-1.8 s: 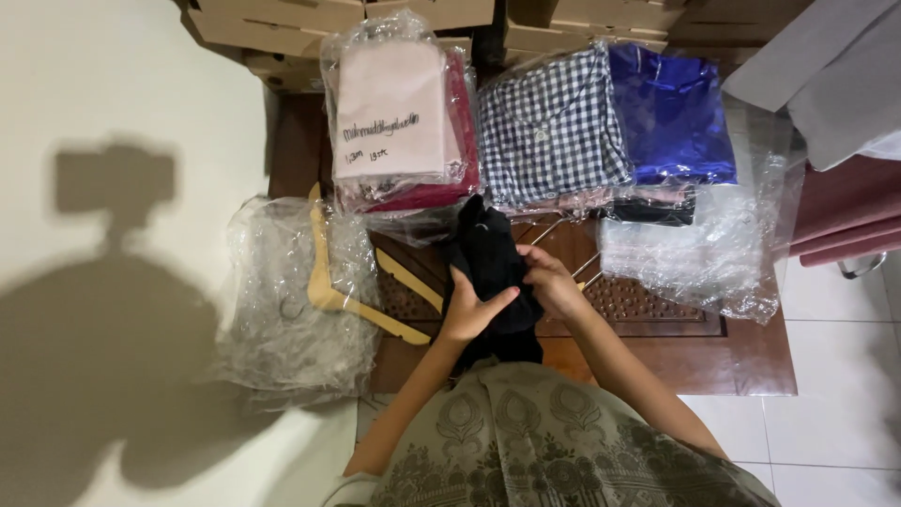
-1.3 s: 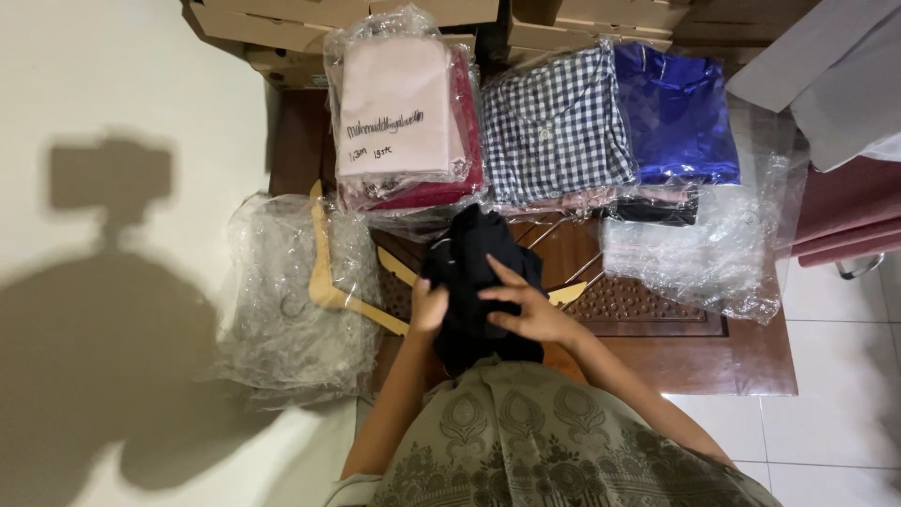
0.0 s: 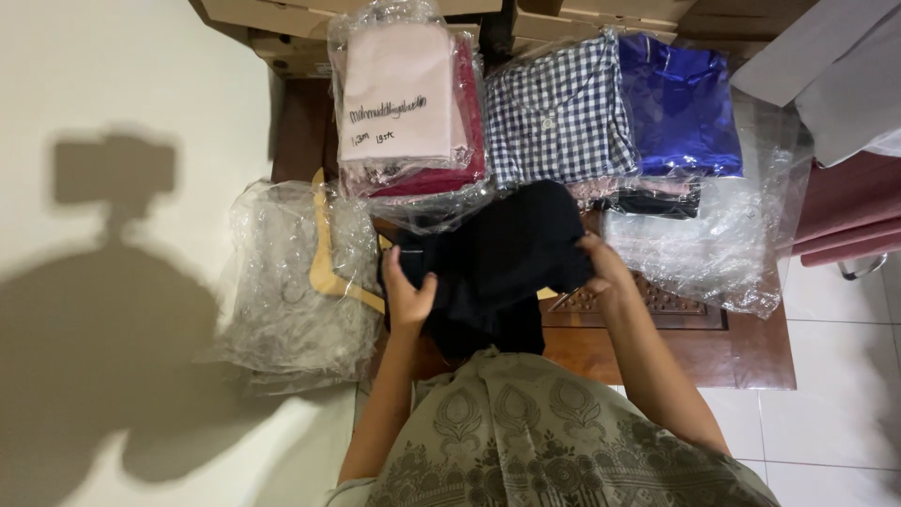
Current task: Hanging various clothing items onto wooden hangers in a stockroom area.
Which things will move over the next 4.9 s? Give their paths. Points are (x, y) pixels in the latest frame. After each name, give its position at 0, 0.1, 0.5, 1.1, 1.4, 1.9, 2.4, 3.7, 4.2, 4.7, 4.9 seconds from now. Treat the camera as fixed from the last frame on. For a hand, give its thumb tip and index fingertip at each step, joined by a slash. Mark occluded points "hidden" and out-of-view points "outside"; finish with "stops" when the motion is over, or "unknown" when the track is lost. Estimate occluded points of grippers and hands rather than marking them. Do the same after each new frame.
black garment with white trim: (493, 265) (495, 261) (496, 264) (505, 265) (501, 263) (518, 255) (531, 263) (559, 220) (558, 222) (547, 224) (548, 224)
left hand: (428, 274)/(392, 247) (447, 278)/(413, 243) (444, 295)/(396, 266) (449, 288)/(437, 260) (434, 293)/(410, 279) (452, 284)/(449, 251) (467, 266)/(490, 211) (493, 207)/(492, 190) (523, 242)/(522, 243) (504, 254)/(509, 241) (508, 246)/(512, 245)
right hand: (576, 239)/(569, 228) (585, 229)/(579, 225) (592, 233)/(588, 210) (523, 263)/(510, 241) (570, 241)/(582, 205) (475, 280)/(474, 257) (542, 247)/(543, 235) (544, 269)/(563, 240) (526, 261)/(535, 231) (518, 249)/(525, 238) (516, 254)/(523, 246)

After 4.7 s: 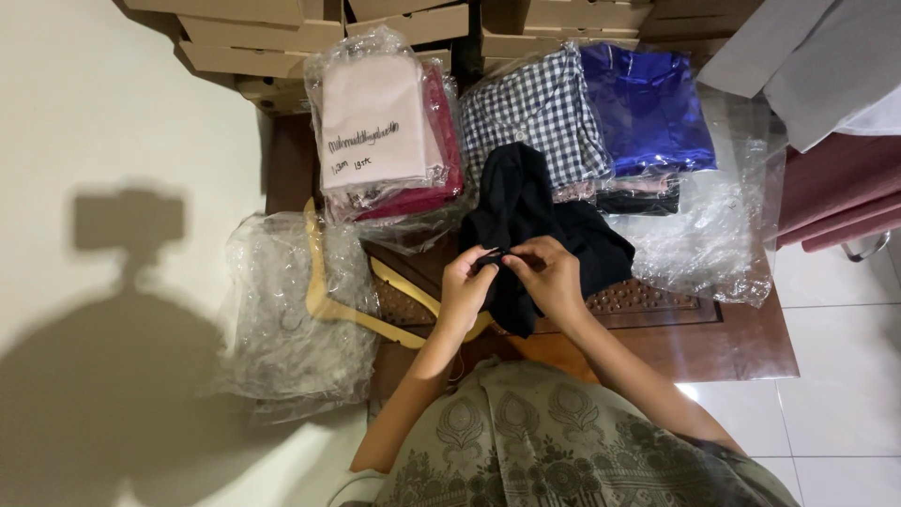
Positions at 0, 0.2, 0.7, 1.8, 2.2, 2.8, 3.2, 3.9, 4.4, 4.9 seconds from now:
black garment with white trim: (535, 232) (536, 232) (534, 229) (577, 254) (576, 264) (572, 266) (573, 268) (568, 272) stops
left hand: (497, 265)/(501, 252) (499, 256)/(503, 256) (482, 234)/(476, 236) (551, 243)/(547, 228) (538, 233)/(531, 241) (536, 239)/(523, 254) (533, 244)/(529, 255) (535, 255)/(547, 227) (530, 258)/(544, 218) (532, 259)/(544, 217)
right hand: (509, 259)/(516, 248) (508, 264)/(514, 255) (517, 257)/(519, 256) (576, 253)/(563, 246) (576, 250)/(562, 255) (571, 250)/(558, 262) (581, 254)/(566, 267) (581, 256)/(572, 268) (577, 269)/(570, 267) (565, 292)/(557, 278)

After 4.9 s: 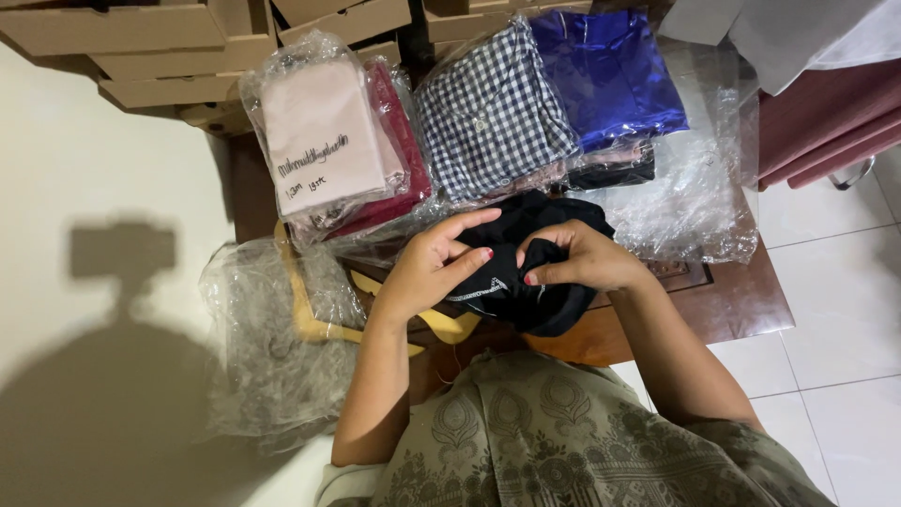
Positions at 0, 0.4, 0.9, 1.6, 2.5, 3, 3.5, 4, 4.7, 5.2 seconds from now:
black garment with white trim: (527, 265) (529, 263) (532, 267) (542, 255) (532, 272) (528, 270) (529, 270) (529, 276) (524, 271) (521, 267)
left hand: (489, 258)/(497, 212) (497, 277)/(503, 214) (495, 267)/(503, 217) (524, 292)/(531, 240) (538, 302)/(536, 302) (525, 296)/(539, 286) (530, 313)/(540, 283) (519, 292)/(525, 264) (504, 277)/(508, 253) (497, 276)/(502, 249)
right hand: (532, 284)/(523, 270) (529, 281)/(519, 266) (536, 257)/(524, 262) (532, 294)/(511, 288) (536, 329)/(535, 326) (539, 316)/(533, 313) (534, 312)/(534, 310) (526, 289)/(518, 290) (542, 287)/(532, 266) (564, 267)/(543, 243)

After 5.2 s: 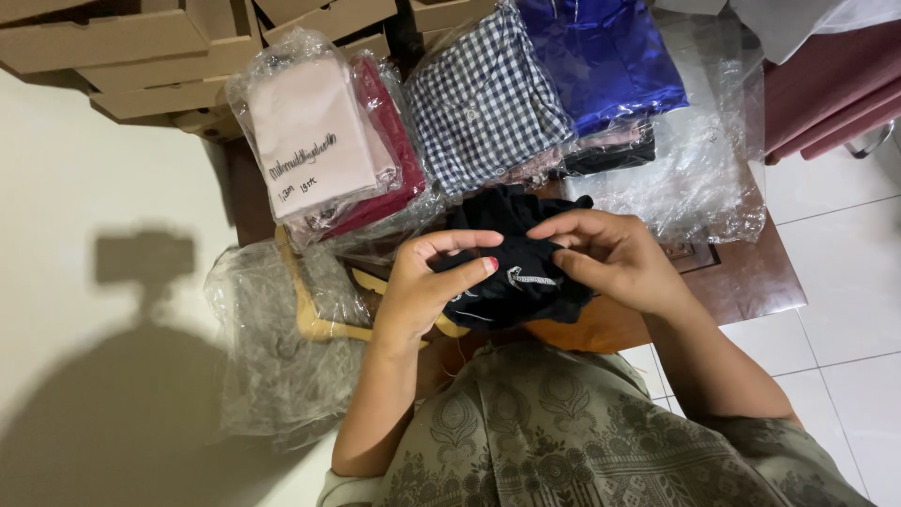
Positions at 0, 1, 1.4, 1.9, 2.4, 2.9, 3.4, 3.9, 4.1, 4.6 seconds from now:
left hand: (491, 269)/(496, 241) (486, 272)/(484, 276) (487, 275)/(487, 280) (484, 258)/(483, 270) (486, 257)/(486, 269) (517, 279)/(515, 247) (516, 270)/(502, 234) (501, 256)/(488, 228) stops
right hand: (560, 258)/(538, 233) (573, 286)/(543, 255) (575, 289)/(553, 268) (552, 298)/(530, 268) (545, 280)/(541, 266) (552, 269)/(548, 260) (533, 277)/(534, 254) (531, 267)/(547, 220) (535, 262)/(535, 242) (544, 235)/(539, 228)

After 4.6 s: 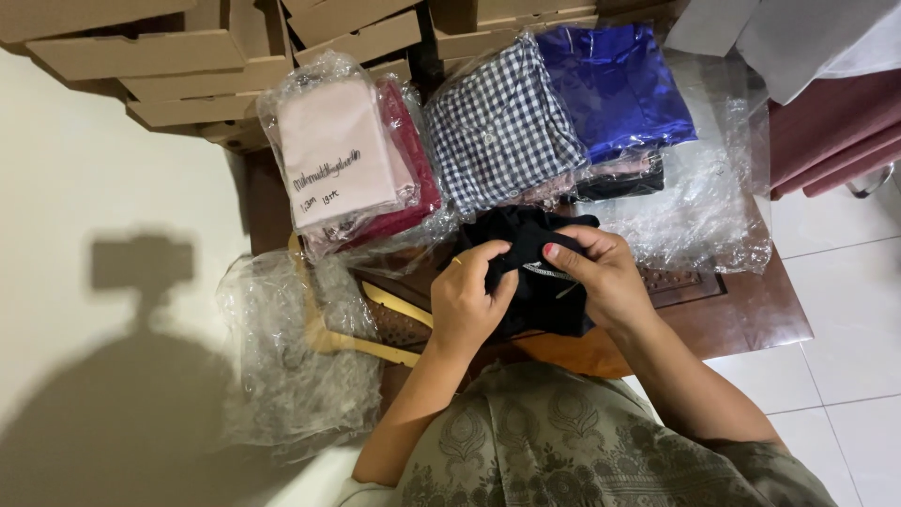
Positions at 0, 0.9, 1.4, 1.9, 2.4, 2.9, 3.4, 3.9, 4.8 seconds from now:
black garment with white trim: (527, 270) (526, 268) (521, 272) (539, 286) (537, 295) (539, 286) (514, 291) (486, 277) (475, 300)
wooden hanger: (408, 308) (408, 308) (408, 308) (408, 308) (408, 308) (408, 308) (408, 308) (367, 313) (302, 310)
left hand: (512, 266)/(502, 245) (497, 268)/(494, 258) (495, 249)/(493, 258) (508, 278)/(523, 261) (517, 293)/(535, 291) (518, 297)/(535, 292) (535, 341)/(546, 332) (493, 367)/(499, 354) (481, 346)/(478, 333)
right hand: (552, 249)/(546, 243) (535, 297)/(535, 296) (521, 271)/(530, 253) (530, 257)/(516, 263) (524, 283)/(515, 283) (523, 291)/(520, 283) (483, 270)/(481, 264) (413, 326)/(411, 298) (398, 204)/(400, 196)

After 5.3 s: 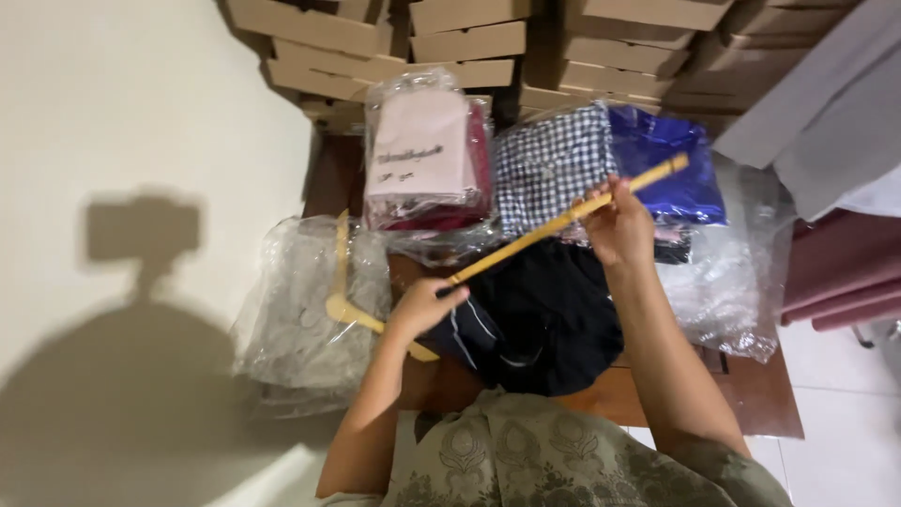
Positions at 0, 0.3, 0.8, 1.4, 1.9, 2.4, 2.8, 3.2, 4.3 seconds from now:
black garment with white trim: (532, 318) (537, 314) (529, 307) (535, 298) (547, 310) (527, 304) (539, 308) (530, 300) (538, 302)
wooden hanger: (542, 232) (627, 242) (643, 294) (591, 312) (639, 285) (588, 236) (584, 218) (563, 201) (499, 217)
left hand: (467, 296)/(456, 298) (466, 240)/(471, 238) (462, 213)/(468, 195) (571, 285)/(587, 281) (522, 273)/(510, 253) (498, 257)/(469, 257) (528, 270)/(495, 249) (512, 258)/(477, 246) (453, 273)/(424, 260)
right hand: (625, 179)/(613, 183) (619, 152)/(606, 144) (555, 279)/(534, 269) (530, 282)/(531, 300) (580, 259)/(566, 281) (615, 241)/(571, 273) (571, 267)/(574, 250) (523, 333)/(526, 300) (695, 291)/(682, 275)

